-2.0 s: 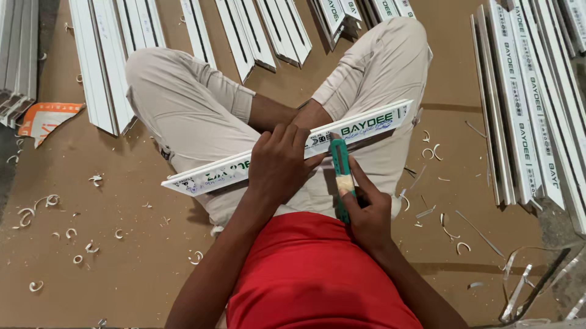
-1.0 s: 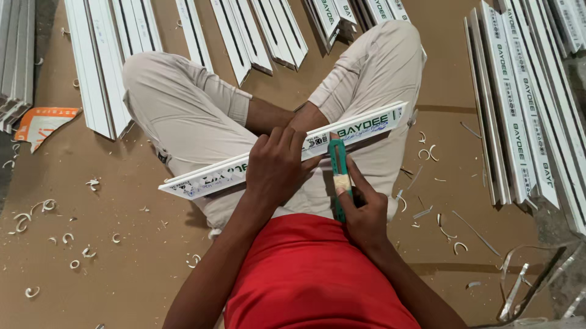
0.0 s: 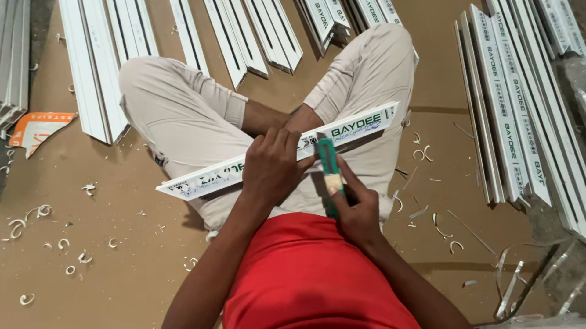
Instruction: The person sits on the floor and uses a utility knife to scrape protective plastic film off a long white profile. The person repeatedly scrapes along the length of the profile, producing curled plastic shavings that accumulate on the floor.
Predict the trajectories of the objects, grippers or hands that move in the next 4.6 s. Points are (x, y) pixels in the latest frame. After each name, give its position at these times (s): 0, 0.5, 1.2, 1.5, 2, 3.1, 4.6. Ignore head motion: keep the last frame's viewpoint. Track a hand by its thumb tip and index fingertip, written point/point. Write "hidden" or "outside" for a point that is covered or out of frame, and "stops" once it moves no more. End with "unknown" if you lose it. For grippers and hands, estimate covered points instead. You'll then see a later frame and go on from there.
left hand: (317, 159)/(296, 139) (316, 159)/(295, 143) (315, 158)/(295, 142) (318, 158)/(295, 141) (319, 159)/(295, 140) (318, 158)/(297, 139) (317, 161)/(305, 118)
right hand: (333, 190)/(339, 154) (336, 189)/(343, 155) (332, 191)/(338, 156) (335, 188)/(343, 153) (336, 189)/(341, 155) (331, 189)/(335, 157) (341, 191)/(351, 158)

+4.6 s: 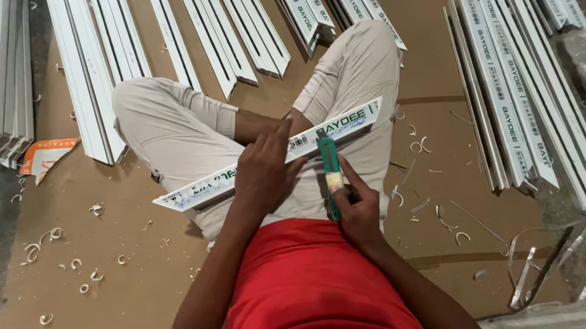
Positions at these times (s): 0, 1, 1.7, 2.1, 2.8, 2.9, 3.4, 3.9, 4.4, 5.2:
green utility knife with taped handle: (333, 176) (325, 159) (324, 155) (332, 156) (343, 173) (341, 176) (335, 177) (333, 178) (331, 178) (347, 176)
left hand: (305, 162)/(287, 121) (304, 163)/(288, 125) (302, 163)/(284, 124) (304, 163)/(286, 126) (304, 163)/(287, 125) (305, 163)/(287, 124) (306, 164)/(287, 128) (305, 164)/(286, 127) (304, 164)/(286, 124) (308, 137)/(311, 130)
right hand: (334, 189)/(340, 155) (331, 192)/(327, 156) (340, 185)/(327, 153) (353, 181)/(330, 155) (348, 184)/(347, 149) (345, 187)/(346, 153) (339, 189)/(340, 156) (336, 191)/(336, 157) (332, 188)/(334, 156) (346, 188)/(354, 155)

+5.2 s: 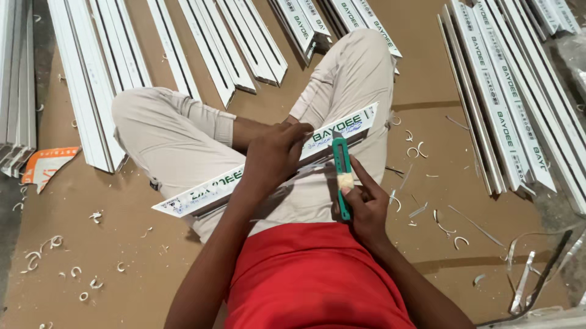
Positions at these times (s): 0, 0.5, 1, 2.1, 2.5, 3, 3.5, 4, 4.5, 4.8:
white mitred BAYDEE profile: (267, 162) (269, 160) (265, 160) (264, 161) (263, 162) (250, 176) stops
green utility knife with taped handle: (344, 176) (343, 176) (342, 175) (340, 177) (342, 177) (329, 178) (326, 175) (322, 171) (325, 172) (331, 179)
left hand: (304, 139)/(306, 132) (302, 145)/(300, 139) (293, 141)/(285, 139) (295, 144)/(294, 137) (294, 155)/(272, 123) (283, 186)/(264, 142) (284, 186)/(267, 147) stops
right hand: (344, 188)/(350, 155) (344, 189)/(351, 157) (344, 189)/(349, 156) (341, 190)/(347, 158) (342, 189)/(349, 158) (336, 197)/(330, 171) (333, 196)/(326, 170) (330, 197)/(324, 169) (336, 195)/(327, 168) (337, 196)/(331, 168)

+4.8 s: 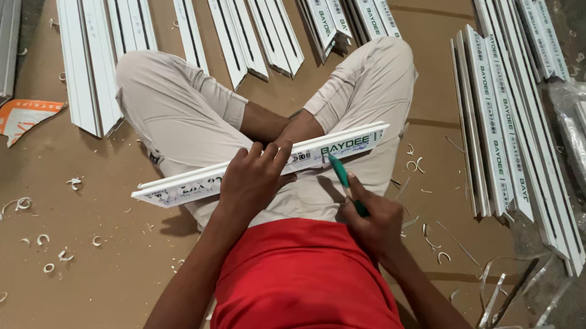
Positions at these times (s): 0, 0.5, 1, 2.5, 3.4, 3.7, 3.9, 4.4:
white mitred BAYDEE profile: (262, 165) (265, 165) (278, 160) (276, 158) (231, 171) (219, 175) (243, 175) (259, 161)
green utility knife with taped handle: (345, 184) (340, 186) (333, 186) (335, 183) (315, 210) (313, 208) (332, 208) (338, 190)
left hand: (292, 180)/(286, 141) (288, 175)/(289, 138) (291, 162)/(298, 131) (296, 170)/(297, 130) (263, 192)/(261, 152) (257, 193)/(261, 155) (284, 188)/(278, 155) (290, 182)/(286, 142)
right hand: (345, 201)/(349, 173) (337, 201)/(347, 171) (329, 197)/(341, 166) (332, 196)/(345, 165) (319, 226)/(324, 199) (318, 222)/(321, 201) (334, 221)/(337, 204) (338, 204)/(342, 176)

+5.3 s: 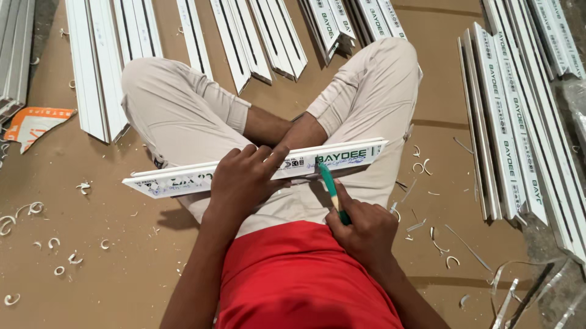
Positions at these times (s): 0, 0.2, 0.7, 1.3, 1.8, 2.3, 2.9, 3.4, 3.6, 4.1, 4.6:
green utility knife with taped handle: (331, 191) (332, 192) (333, 191) (338, 197) (339, 192) (334, 190) (327, 188) (352, 188) (351, 191) (326, 195) (325, 197)
left hand: (288, 187)/(283, 148) (287, 186)/(281, 148) (289, 186)/(282, 149) (289, 186)/(283, 148) (292, 182)/(281, 149) (292, 182)/(283, 148) (295, 183)/(282, 150) (315, 159)/(315, 145) (316, 160)/(317, 153) (284, 168)/(291, 154) (287, 159)/(288, 150)
right hand: (334, 208)/(337, 181) (335, 208)/(337, 181) (333, 210)/(338, 181) (337, 213)/(343, 186) (339, 206)/(340, 184) (335, 201)/(335, 177) (331, 200)/(326, 177) (353, 199)/(346, 180) (351, 203)/(346, 182) (326, 206)/(320, 187) (327, 207)/(321, 186)

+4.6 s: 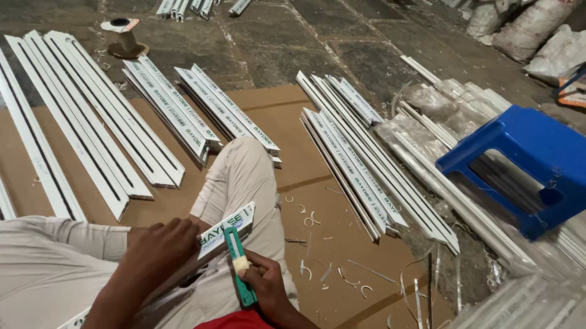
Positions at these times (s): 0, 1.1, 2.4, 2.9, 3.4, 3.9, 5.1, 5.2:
white mitred BAYDEE profile: (154, 278) (168, 259) stops
green utility knife with taped handle: (240, 263) (252, 251) (251, 252) stops
left hand: (190, 245)/(189, 236) (209, 251)/(189, 231) stops
right hand: (243, 272)/(235, 255) (257, 261)/(247, 244) (256, 261)/(246, 243) (256, 259)/(248, 241) (253, 263)/(248, 240) (254, 262)/(247, 238) stops

